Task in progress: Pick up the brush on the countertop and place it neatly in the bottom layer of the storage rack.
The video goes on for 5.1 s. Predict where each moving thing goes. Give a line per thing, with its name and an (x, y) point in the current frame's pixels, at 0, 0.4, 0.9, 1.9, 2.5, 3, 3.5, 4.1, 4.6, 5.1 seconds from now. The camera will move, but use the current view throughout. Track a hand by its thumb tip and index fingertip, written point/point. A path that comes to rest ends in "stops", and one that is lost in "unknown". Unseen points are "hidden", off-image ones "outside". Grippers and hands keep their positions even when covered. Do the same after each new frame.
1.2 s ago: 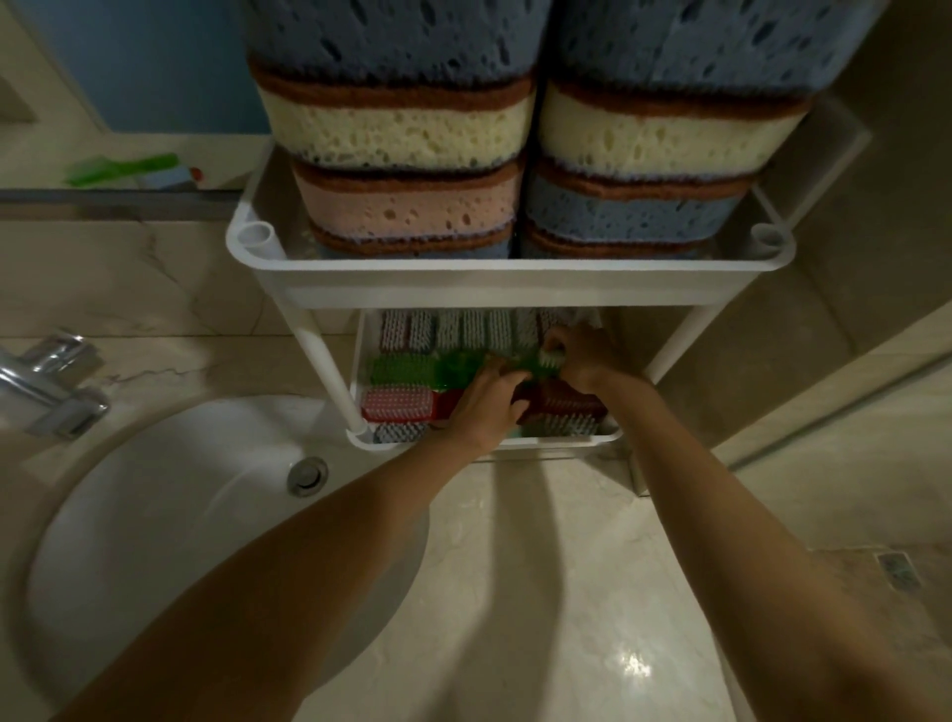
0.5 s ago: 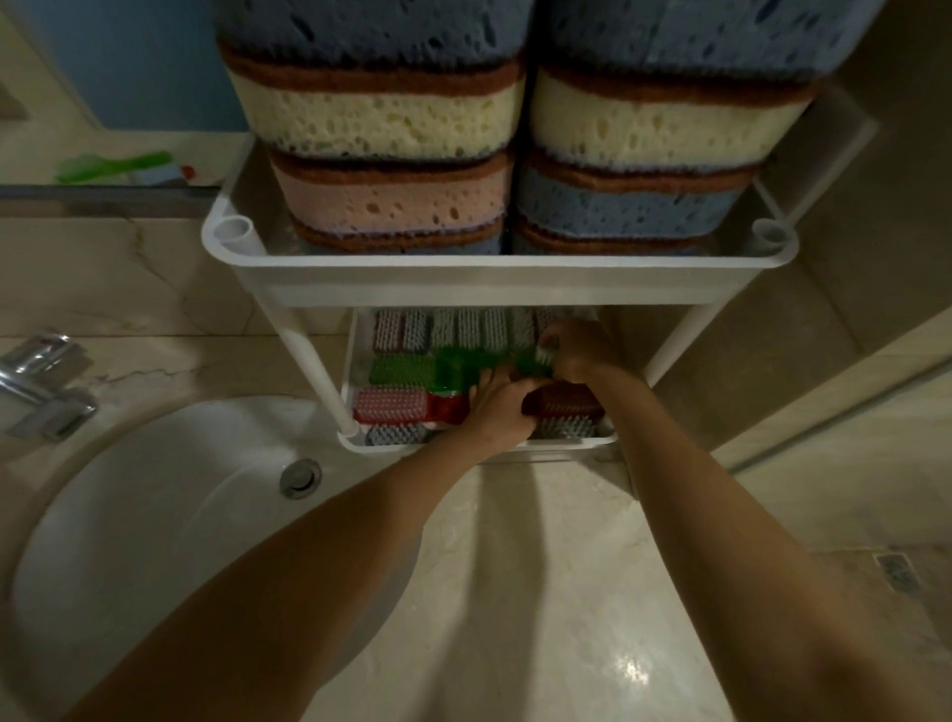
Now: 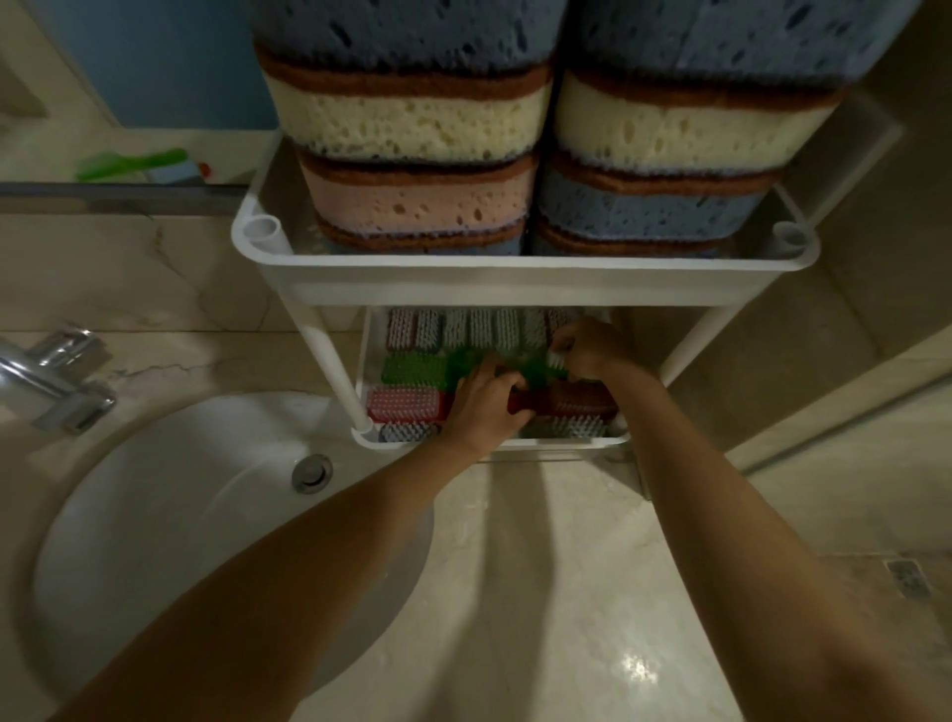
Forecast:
red scrub brush: hidden hidden outside outside outside outside (133, 657) (479, 464) (468, 362) (452, 366)
green scrub brush: hidden hidden hidden outside outside outside (190, 583) (437, 449) (397, 439) (414, 424)
left hand: (532, 407)/(522, 381) (519, 397)/(497, 375) (464, 376)/(471, 362) outside outside outside (217, 650)/(184, 639) (470, 462)/(470, 474) (400, 420)/(411, 454) (425, 409)/(415, 442)
right hand: (575, 361)/(552, 343) (576, 355)/(554, 346) (529, 368)/(513, 347) outside outside outside (276, 498)/(246, 520) (494, 516)/(494, 496) (482, 395)/(480, 391) (494, 398)/(483, 338)

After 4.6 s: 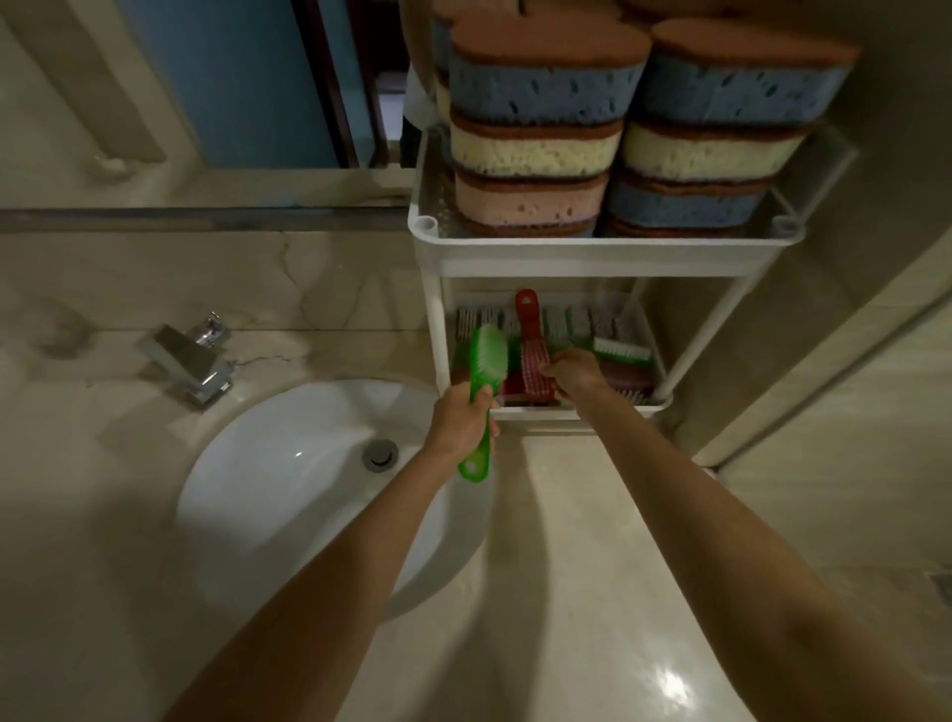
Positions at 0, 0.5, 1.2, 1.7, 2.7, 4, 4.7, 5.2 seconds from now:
green scrub brush: (482, 396) (495, 385) (564, 343) (551, 346) (550, 341) (559, 340) stops
left hand: (483, 383)/(495, 406) (502, 374)/(497, 398) (507, 337)/(507, 335) (520, 369)/(525, 345) (572, 391)/(558, 342) (600, 393)/(597, 355) (595, 394)/(599, 356) (591, 371)/(580, 354)
right hand: (541, 371)/(538, 369) (554, 371)/(543, 324) (559, 361)/(578, 350) (546, 363)/(568, 363) (614, 339)/(602, 336) (597, 344)/(589, 340) (602, 345)/(587, 342) (613, 335)/(597, 331)

